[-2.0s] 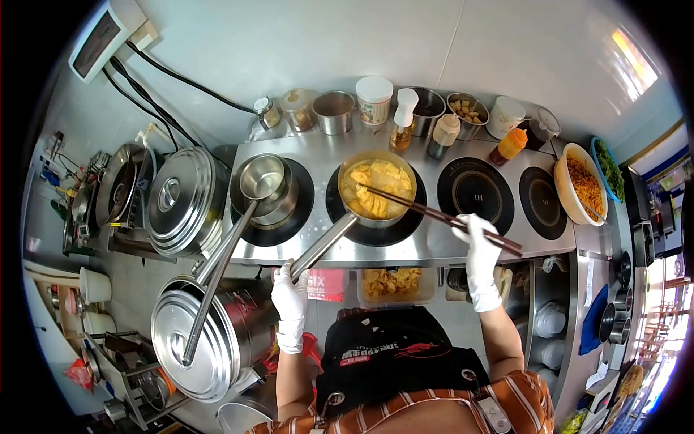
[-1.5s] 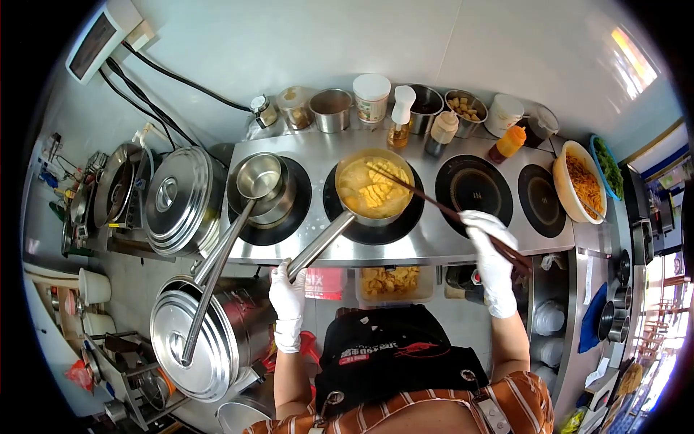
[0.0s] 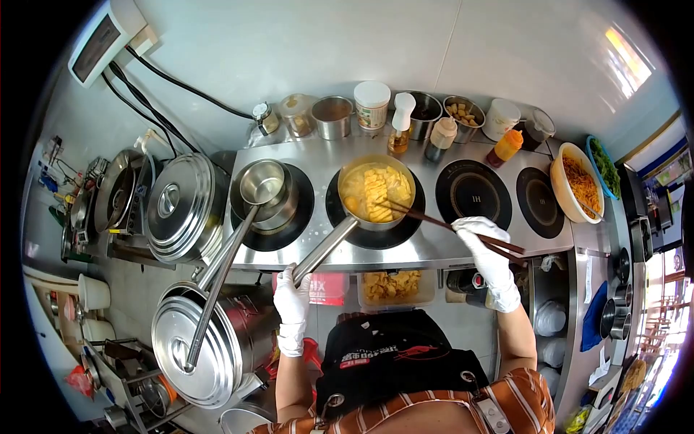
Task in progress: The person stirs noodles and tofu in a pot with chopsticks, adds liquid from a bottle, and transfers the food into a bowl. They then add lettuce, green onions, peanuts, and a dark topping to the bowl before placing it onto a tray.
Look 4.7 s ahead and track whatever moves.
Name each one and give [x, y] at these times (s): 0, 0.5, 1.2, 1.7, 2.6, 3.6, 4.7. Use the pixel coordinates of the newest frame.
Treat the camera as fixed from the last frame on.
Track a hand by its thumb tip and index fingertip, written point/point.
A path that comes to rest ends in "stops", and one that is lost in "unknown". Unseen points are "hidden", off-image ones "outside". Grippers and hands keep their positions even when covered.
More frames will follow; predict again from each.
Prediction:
pair of long brown chopsticks: [453, 227] [437, 226] [451, 222] [449, 243] [534, 298] [618, 262] [627, 285]
left hand: [308, 276]/[293, 265] [318, 288]/[302, 282] [313, 289]/[292, 276] [372, 292]/[372, 294] [378, 298]/[374, 286] [619, 260]/[619, 266] [628, 286]/[627, 288]
right hand: [458, 233]/[457, 228] [434, 233]/[436, 225] [472, 230]/[471, 226] [495, 255]/[486, 254] [563, 329]/[554, 324] [607, 335]/[608, 331] [610, 352]/[615, 346]

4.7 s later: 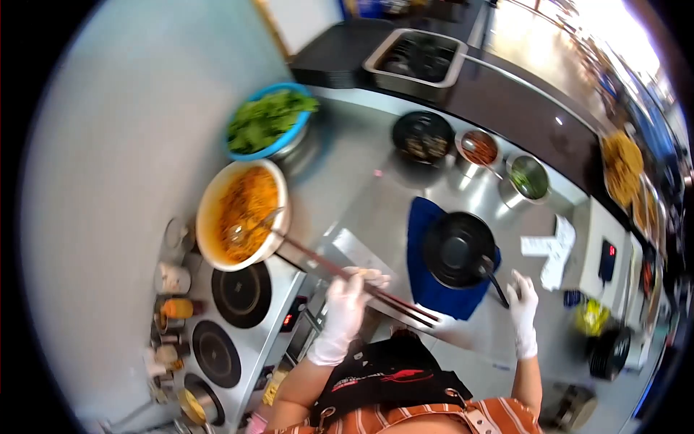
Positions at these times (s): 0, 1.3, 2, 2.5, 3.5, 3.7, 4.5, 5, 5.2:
pair of long brown chopsticks: [352, 279] [300, 87] [299, 83] [276, 85] [259, 106] [265, 103] [259, 103] [242, 114] [258, 114]
left hand: [357, 274]/[365, 272] [260, 321]/[268, 319] [264, 319]/[272, 318] [267, 316]/[276, 315] [272, 322]/[281, 320] [272, 321]/[281, 320] [269, 327]/[278, 327] stops
right hand: [510, 290]/[514, 272] [295, 82]/[298, 83] [294, 74]/[295, 79] [265, 84]/[269, 85] [247, 104]/[248, 105] [249, 103]/[250, 104] [247, 103]/[251, 102] [234, 118]/[236, 116] [246, 116]/[250, 115]

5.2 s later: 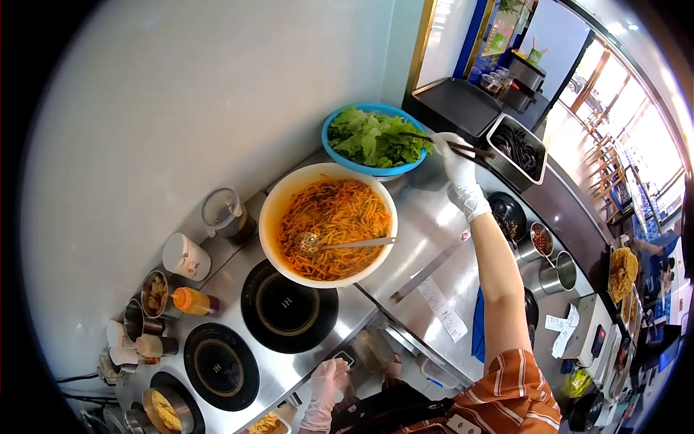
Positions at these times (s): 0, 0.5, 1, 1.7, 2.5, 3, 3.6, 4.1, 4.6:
pair of long brown chopsticks: [447, 144] [493, 136] [593, 338] [512, 392] [531, 392] [569, 378] [452, 161] [477, 154] [585, 339]
large lettuce leaf: [410, 141] [410, 104] [525, 233] [512, 321] stops
small lettuce leaf: hidden hidden hidden hidden hidden hidden hidden [411, 137] [515, 240]
left hand: [332, 361]/[341, 361] [332, 369]/[341, 369] [363, 370]/[370, 372] [383, 386]/[388, 388] [406, 377]/[409, 381] [404, 376]/[408, 378] [334, 386]/[344, 386] [326, 374]/[336, 375] [354, 376]/[361, 379]
right hand: [435, 137]/[433, 138] [497, 123]/[489, 125] [609, 344]/[602, 339] [507, 385]/[513, 384] [527, 387]/[531, 380] [576, 382]/[572, 376] [445, 153]/[443, 152] [480, 142]/[472, 144] [600, 344]/[593, 337]

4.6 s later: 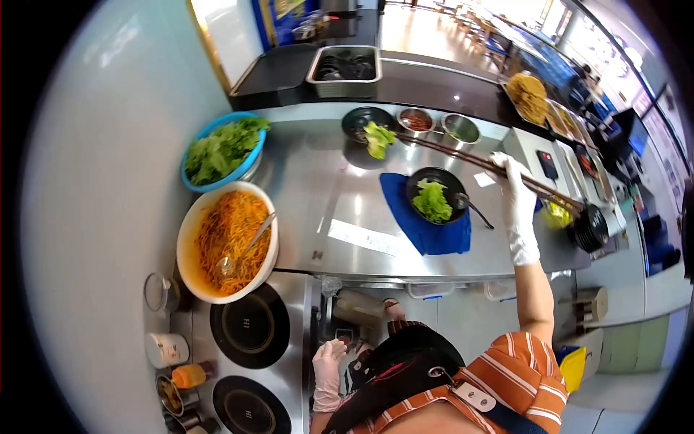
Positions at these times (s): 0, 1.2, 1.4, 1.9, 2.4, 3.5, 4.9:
pair of long brown chopsticks: [490, 167] [527, 235] [521, 214] outside outside outside outside
small lettuce leaf: [378, 138] [438, 189] stops
left hand: [326, 343]/[337, 341] [398, 340]/[404, 339] [391, 365]/[396, 362] outside outside outside outside
right hand: [513, 161]/[498, 160] [523, 234]/[521, 230] [535, 208]/[518, 205] outside outside outside outside

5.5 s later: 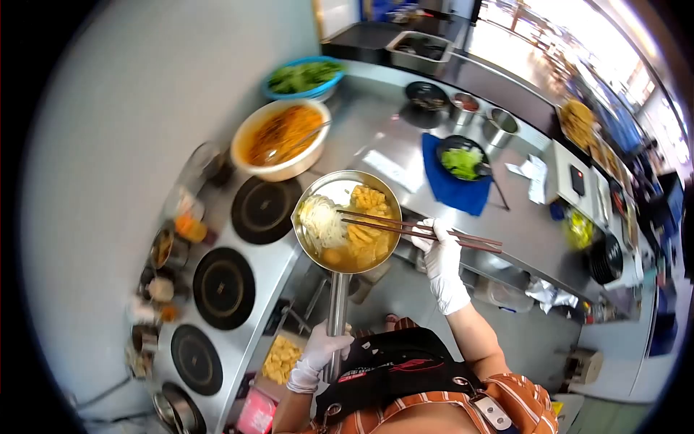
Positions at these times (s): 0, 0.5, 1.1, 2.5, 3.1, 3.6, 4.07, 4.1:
steel saucepan with long handle: [347, 222] [448, 149] [447, 110] [451, 123] [449, 126] [450, 130] [445, 126] [445, 126]
pair of long brown chopsticks: [421, 230] [501, 191] [530, 156] [544, 140] [524, 142] [540, 152] [542, 146] [546, 146]
clump of white noodles: [322, 220] [435, 148] [474, 109] [488, 134] [488, 134] hidden hidden hidden
portion of yellow tofu skin: [369, 220] [454, 165] [447, 138] [466, 138] [462, 147] [464, 156] [478, 149] [479, 148]
left hand: [352, 339]/[349, 331] [426, 233]/[421, 232] [427, 167]/[422, 165] [434, 175]/[428, 170] [430, 176]/[425, 170] [425, 177]/[418, 169] stops
right hand: [439, 220]/[429, 222] [518, 191]/[511, 189] [547, 160]/[541, 157] [538, 133]/[536, 132] [515, 138]/[515, 134] [533, 148]/[532, 144] [539, 141]/[537, 138] [543, 141]/[541, 137]

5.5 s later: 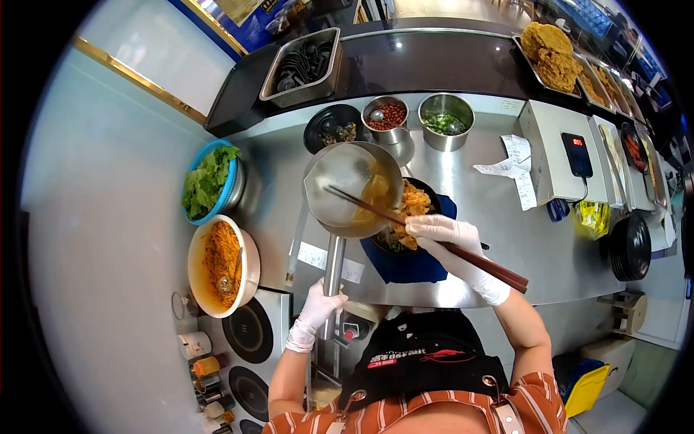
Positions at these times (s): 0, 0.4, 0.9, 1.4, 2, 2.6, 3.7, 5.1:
steel saucepan with long handle: [352, 190] [346, 191] [352, 191] [366, 193] [376, 186] [378, 184] [229, 353] hidden
pair of long brown chopsticks: [425, 233] [458, 226] [454, 230] [457, 237] [494, 246] [487, 261] [493, 294] [467, 305]
left hand: [345, 298]/[340, 289] [339, 297]/[331, 288] [341, 296]/[333, 287] [346, 298]/[333, 289] [337, 293]/[324, 282] [336, 291]/[324, 279] [309, 430]/[306, 418] [309, 410]/[315, 410]
right hand: [419, 240]/[411, 231] [450, 230]/[445, 219] [446, 233]/[443, 223] [445, 239]/[441, 230] [481, 245]/[480, 236] [477, 263]/[478, 256] [487, 287]/[478, 281] [475, 308]/[473, 298]

